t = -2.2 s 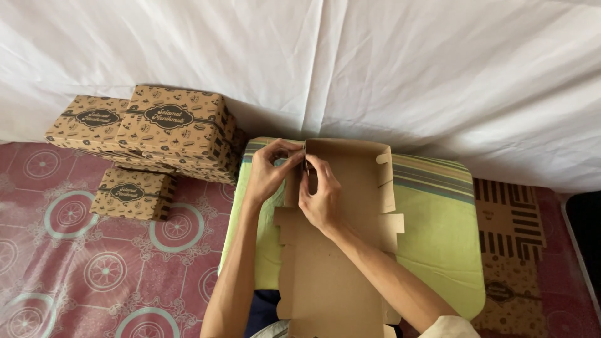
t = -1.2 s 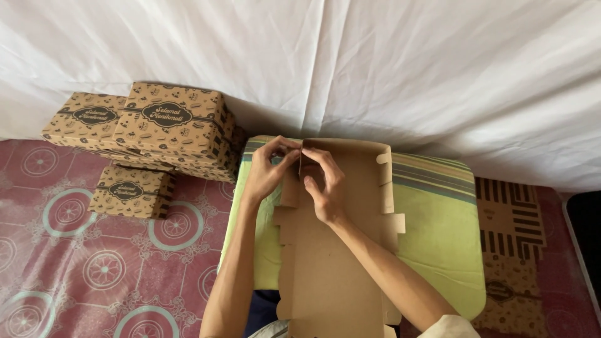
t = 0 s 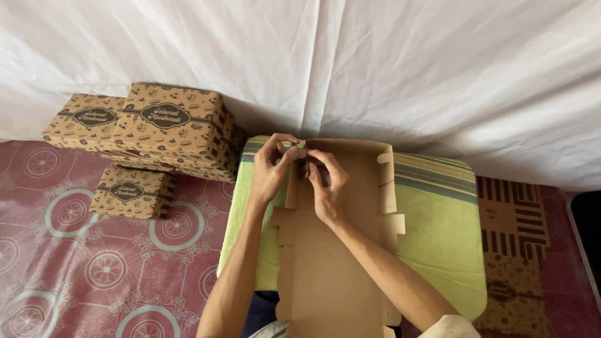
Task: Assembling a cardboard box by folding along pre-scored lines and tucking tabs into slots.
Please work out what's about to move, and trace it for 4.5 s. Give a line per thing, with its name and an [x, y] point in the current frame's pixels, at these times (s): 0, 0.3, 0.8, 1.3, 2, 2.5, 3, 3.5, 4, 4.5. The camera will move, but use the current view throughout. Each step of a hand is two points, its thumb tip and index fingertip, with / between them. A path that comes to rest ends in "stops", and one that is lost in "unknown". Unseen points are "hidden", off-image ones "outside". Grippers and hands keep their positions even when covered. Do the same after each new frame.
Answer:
left hand: [296, 149]/[297, 142] [299, 153]/[299, 148] [300, 153]/[302, 146] [300, 153]/[300, 144] [287, 155]/[294, 140] [294, 154]/[287, 140] [310, 167]/[311, 150] [313, 169]/[306, 151] [302, 167]/[302, 153] [302, 165]/[301, 152]

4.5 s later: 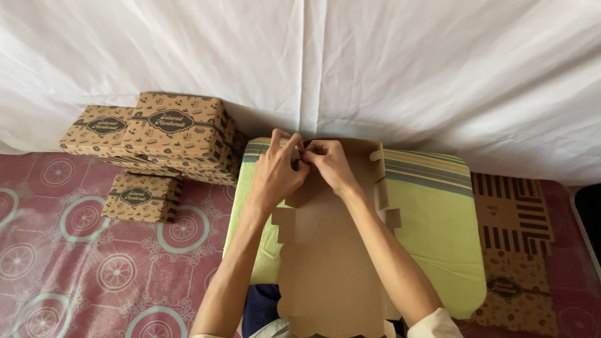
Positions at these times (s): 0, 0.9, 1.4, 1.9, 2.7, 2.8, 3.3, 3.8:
left hand: [300, 165]/[298, 152] [299, 161]/[299, 152] [300, 159]/[302, 153] [296, 157]/[296, 135] [276, 196]/[277, 180] [285, 202]/[285, 190] [248, 241]/[273, 209] [276, 247]/[298, 236]
right hand: [305, 156]/[300, 160] [303, 153]/[301, 157] [307, 154]/[305, 158] [371, 148]/[383, 135] [403, 186]/[402, 176] [400, 195]/[397, 184] [417, 227]/[401, 206] [388, 241]/[375, 233]

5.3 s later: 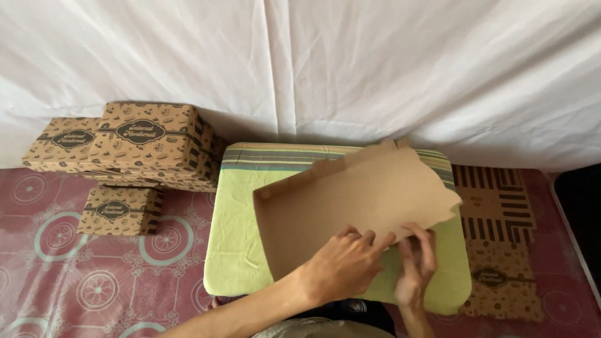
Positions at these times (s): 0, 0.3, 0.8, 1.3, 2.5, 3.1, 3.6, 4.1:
brown folding cardboard box: [347, 207] [353, 201] [356, 218] [353, 211] [334, 155] [333, 148] [331, 141] [327, 144]
left hand: [374, 264]/[382, 236] [309, 214]/[329, 184] [291, 217]/[293, 196] [281, 232]/[310, 201] [291, 188]/[281, 169] [291, 175]/[289, 141] [287, 152]/[289, 136] [287, 150]/[287, 141]
right hand: [402, 243]/[402, 226] [407, 237]/[402, 221] [423, 221]/[422, 195] [417, 224]/[419, 188] [379, 191]/[393, 153] [366, 165]/[370, 158] [374, 151]/[373, 146] [369, 156]/[364, 136]

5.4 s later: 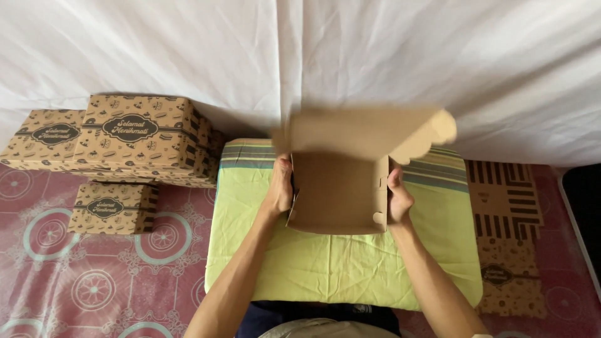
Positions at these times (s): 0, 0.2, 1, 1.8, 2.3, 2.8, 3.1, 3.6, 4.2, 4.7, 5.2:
brown folding cardboard box: [342, 167] [343, 157] [332, 154] [333, 171] [333, 169] [334, 158] [333, 157] [333, 156] stops
left hand: [283, 161]/[301, 155] [285, 155]/[295, 133] [302, 162]/[290, 143] [302, 166]/[291, 142] [303, 166]/[294, 144] [303, 161]/[291, 145] [238, 156]/[231, 126] [370, 171]/[381, 159] [368, 167]/[371, 166] stops
right hand: [399, 174]/[381, 152] [390, 172]/[380, 146] [382, 164]/[395, 150] [389, 164]/[401, 147] [371, 164]/[383, 150] [371, 164]/[378, 159] stops

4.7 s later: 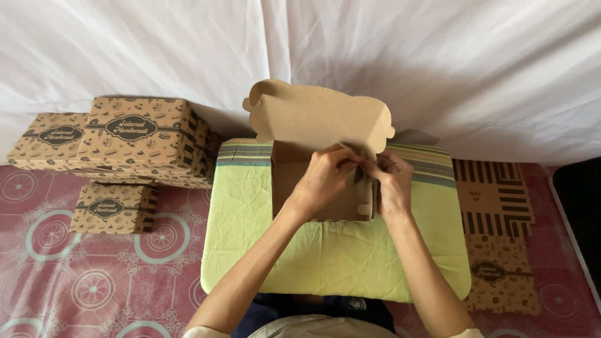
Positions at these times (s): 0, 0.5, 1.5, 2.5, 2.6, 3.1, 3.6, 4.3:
right hand: [360, 163]/[370, 155] [364, 163]/[371, 154] [362, 163]/[370, 155] [360, 164]/[370, 160] [360, 164]/[370, 160] [359, 169]/[369, 169] [364, 170]/[375, 173] [365, 168]/[375, 177]

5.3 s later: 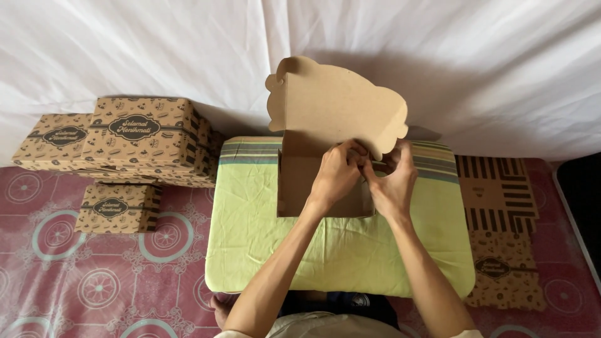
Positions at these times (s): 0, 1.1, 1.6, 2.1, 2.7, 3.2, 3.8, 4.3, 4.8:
brown folding cardboard box: [330, 143] [332, 146] [341, 141] [340, 140] [344, 146] stops
left hand: [353, 159]/[366, 155] [285, 156]/[286, 142] [286, 146]/[296, 135] [285, 148]/[294, 137] [278, 153]/[279, 135] [276, 157]/[281, 137] [278, 159]/[287, 140] [293, 159]/[291, 150] [289, 158]/[285, 143]
right hand: [365, 162]/[385, 146] [368, 159]/[372, 152] [404, 156]/[431, 141] [313, 152]/[288, 127] [311, 150]/[300, 151] [307, 155]/[300, 157] [312, 153]/[300, 158] [306, 155]/[297, 158] [307, 154]/[300, 157]

